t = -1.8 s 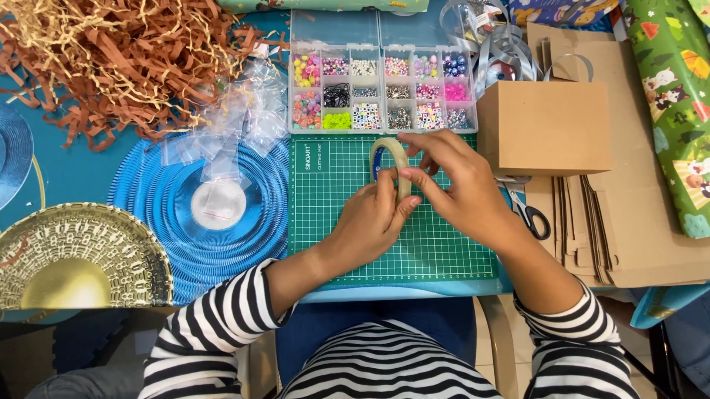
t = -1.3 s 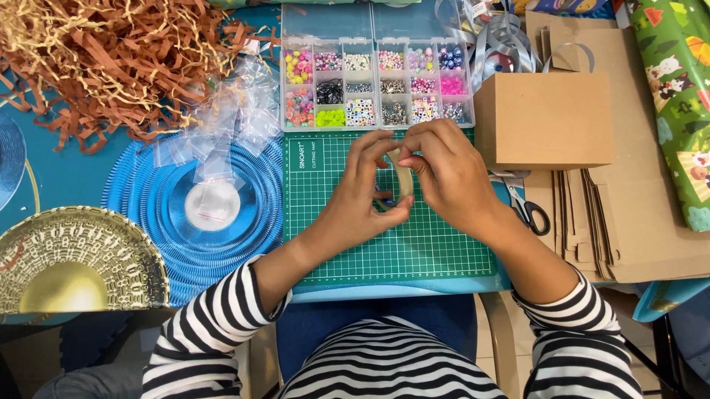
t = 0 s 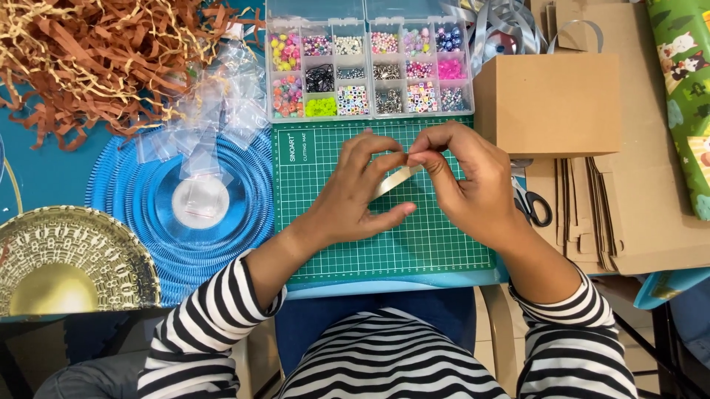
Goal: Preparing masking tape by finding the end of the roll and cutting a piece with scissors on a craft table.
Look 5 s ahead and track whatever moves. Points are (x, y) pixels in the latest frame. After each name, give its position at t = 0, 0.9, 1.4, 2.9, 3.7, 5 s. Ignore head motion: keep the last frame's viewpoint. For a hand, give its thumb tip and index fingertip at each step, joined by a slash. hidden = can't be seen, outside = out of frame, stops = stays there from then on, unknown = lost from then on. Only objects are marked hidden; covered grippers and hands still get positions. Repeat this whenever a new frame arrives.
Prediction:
roll of tape with blue core: (394, 182) (402, 211) (396, 206) (383, 193) (380, 192) (390, 206)
black-handled scissors: (528, 203) (528, 203) (528, 203) (457, 170) (448, 153) (422, 200)
left hand: (415, 208)/(411, 160) (419, 212)/(401, 172) (412, 201)/(415, 153) (402, 203)/(399, 138) (398, 200)/(395, 133) (407, 205)/(409, 152)
right hand: (417, 146)/(411, 152) (424, 154)/(415, 167) (427, 149)/(415, 143) (476, 194)/(450, 161) (465, 179)/(435, 149) (424, 116)/(402, 101)

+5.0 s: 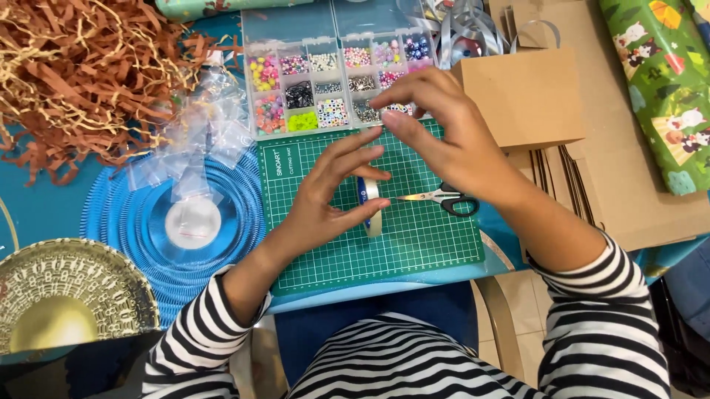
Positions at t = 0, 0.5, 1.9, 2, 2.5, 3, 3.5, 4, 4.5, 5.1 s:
black-handled scissors: (442, 197) (442, 197) (442, 197) (442, 197) (442, 197) (442, 197) (440, 195) (446, 179) (427, 176) (447, 161)
small cut piece of clear tape: (378, 115) (485, 181) hidden hidden hidden hidden hidden hidden hidden hidden
left hand: (387, 203)/(380, 152) (386, 195)/(383, 162) (385, 200)/(358, 154) (384, 201)/(347, 169) (369, 184)/(347, 161) (376, 180)/(372, 155) (386, 189)/(385, 156) (383, 189)/(381, 159) (385, 191)/(383, 158) (387, 193)/(376, 143)
right hand: (388, 116)/(369, 105) (497, 184)/(487, 181) (371, 171)/(377, 164) (373, 163)/(383, 164) (372, 147)/(376, 146) (401, 124)/(370, 102) (468, 208)/(453, 180) (470, 208)/(450, 163) (452, 200)/(430, 162) (470, 185)/(454, 152)

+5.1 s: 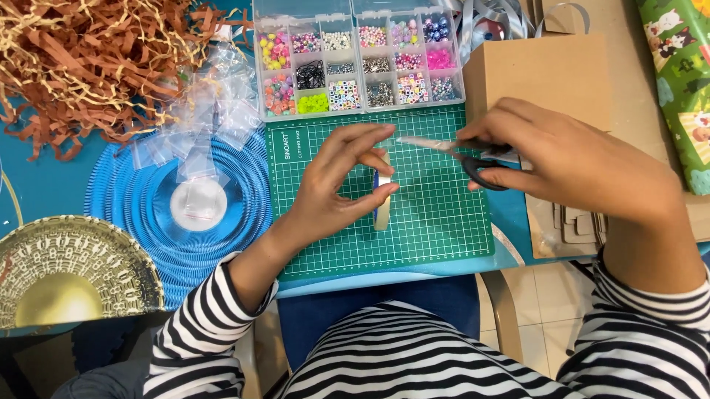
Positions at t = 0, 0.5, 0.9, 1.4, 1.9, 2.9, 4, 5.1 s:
roll of tape with blue core: (382, 197) (386, 199) (378, 200) (361, 190) (372, 197) (383, 198) (379, 201) (384, 205)
black-handled scissors: (461, 153) (443, 203) (443, 203) (443, 203) (443, 203) (443, 203) (445, 197) (450, 167)
small cut piece of clear tape: (395, 132) (390, 122) (397, 141) (348, 247) hidden hidden hidden hidden
left hand: (397, 184)/(388, 132) (399, 186)/(383, 137) (395, 186)/(358, 133) (391, 168)/(360, 118) (402, 185)/(362, 129) (399, 199)/(375, 154) (406, 204)/(400, 146) (398, 195)/(399, 141)
right hand: (483, 179)/(469, 143) (448, 188)/(442, 169) (399, 152)/(400, 149) (347, 251)/(358, 240) (393, 205)/(411, 206) (387, 147)/(388, 145) (460, 219)/(457, 194) (472, 194)/(449, 153)

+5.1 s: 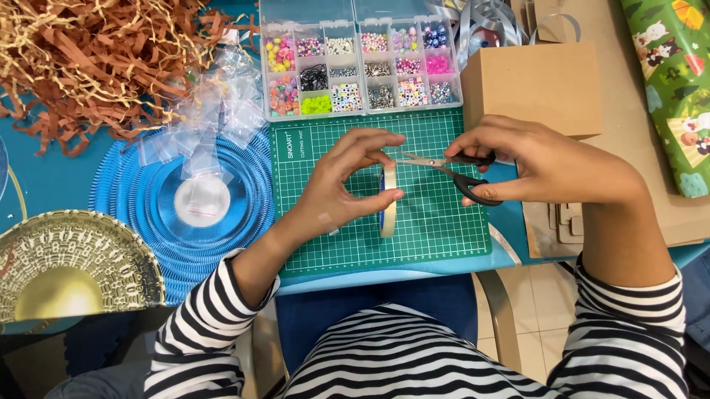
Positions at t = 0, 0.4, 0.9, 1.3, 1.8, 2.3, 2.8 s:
roll of tape with blue core: (388, 202) (386, 201) (389, 200) (400, 203) (497, 212) (553, 195) (540, 197)
black-handled scissors: (450, 168) (445, 164) (476, 166) (484, 186) (490, 190) stops
small cut piece of clear tape: hidden hidden (395, 118) (406, 131) (422, 147) (438, 163) (413, 219)
left hand: (401, 194)/(403, 142) (398, 196)/(401, 142) (399, 192)/(392, 122) (411, 197)/(401, 137) (358, 190)/(377, 128) (351, 208)/(383, 130) (380, 166)/(348, 104)
right hand: (472, 195)/(449, 155) (466, 185)/(438, 156) (498, 192)/(474, 161) (513, 205)/(462, 174) (479, 253)/(480, 242) (503, 198)/(523, 177) (417, 224)/(421, 224)

